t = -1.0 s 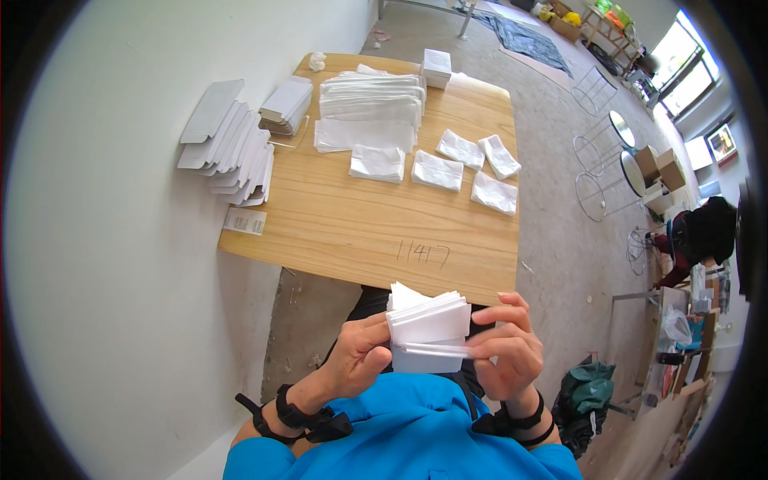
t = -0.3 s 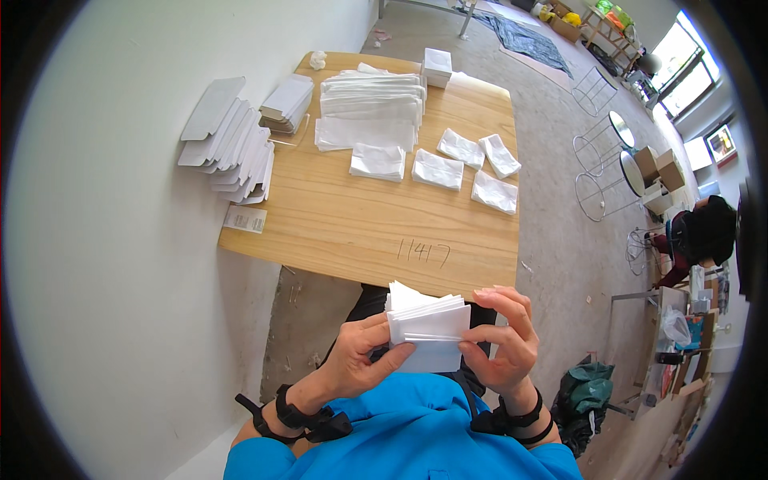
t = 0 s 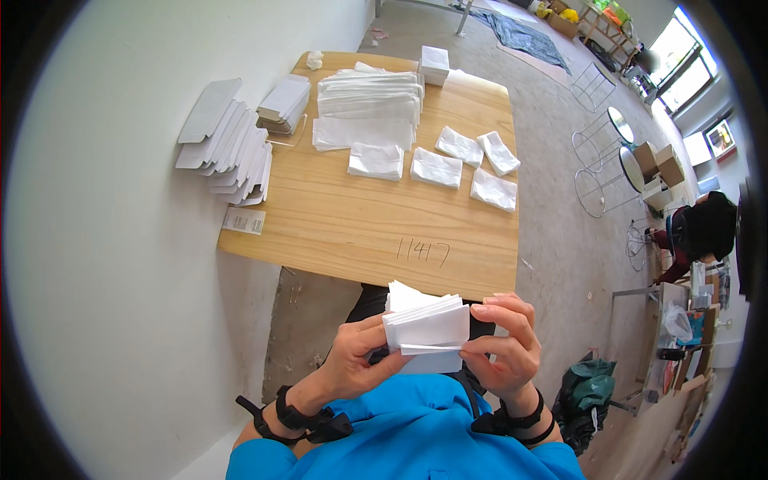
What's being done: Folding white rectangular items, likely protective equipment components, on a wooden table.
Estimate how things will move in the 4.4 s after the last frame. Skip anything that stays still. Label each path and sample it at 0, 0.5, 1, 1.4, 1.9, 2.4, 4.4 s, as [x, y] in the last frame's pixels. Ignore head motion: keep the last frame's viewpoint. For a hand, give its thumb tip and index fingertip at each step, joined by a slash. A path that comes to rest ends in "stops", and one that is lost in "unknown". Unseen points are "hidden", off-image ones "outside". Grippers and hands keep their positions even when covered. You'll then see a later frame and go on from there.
stack of folded white sheets: [426, 328] [427, 328] [422, 329] [416, 326] [411, 329] [406, 325] [399, 335]
left hand: [409, 355]/[418, 333] [408, 351]/[419, 333] [403, 354]/[413, 335] [404, 363]/[419, 348] [400, 370]/[420, 352] [396, 367]/[420, 349] [409, 420]/[413, 357]
right hand: [453, 350]/[468, 345] [461, 368]/[471, 352] [458, 379]/[466, 357] [477, 382]/[476, 357] [471, 388]/[473, 366] [463, 383]/[471, 367] [449, 337]/[458, 308]

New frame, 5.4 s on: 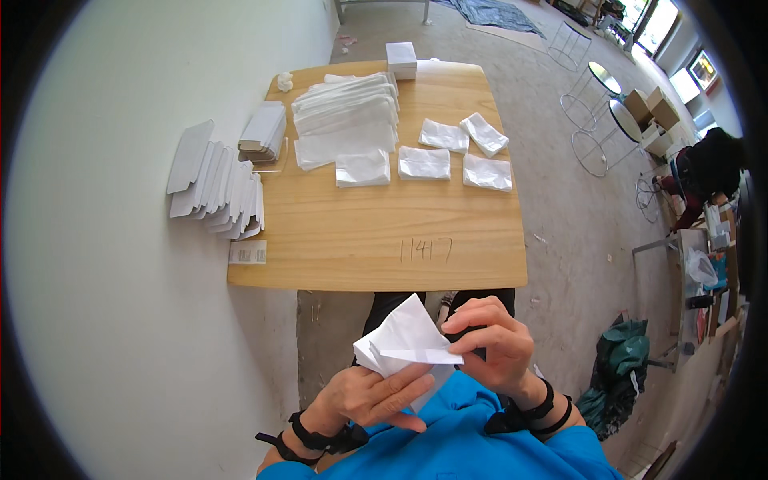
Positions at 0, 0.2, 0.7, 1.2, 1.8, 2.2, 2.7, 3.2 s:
stack of folded white sheets: [407, 347] [407, 345] [394, 321] [408, 322] [383, 273] [387, 233] [394, 228] [395, 231]
left hand: [425, 422]/[422, 373] [424, 424]/[421, 365] [336, 307]/[385, 305] [385, 322]/[404, 317] [367, 278]/[369, 275] [364, 234]/[364, 241] [371, 229]/[358, 233] [358, 219]/[378, 222]
right hand: [457, 347]/[455, 341] [454, 344]/[451, 330] [432, 342]/[436, 292] [441, 293]/[437, 276] [407, 282]/[408, 279] [409, 234]/[409, 231] [424, 225]/[433, 216] [425, 220]/[415, 222]

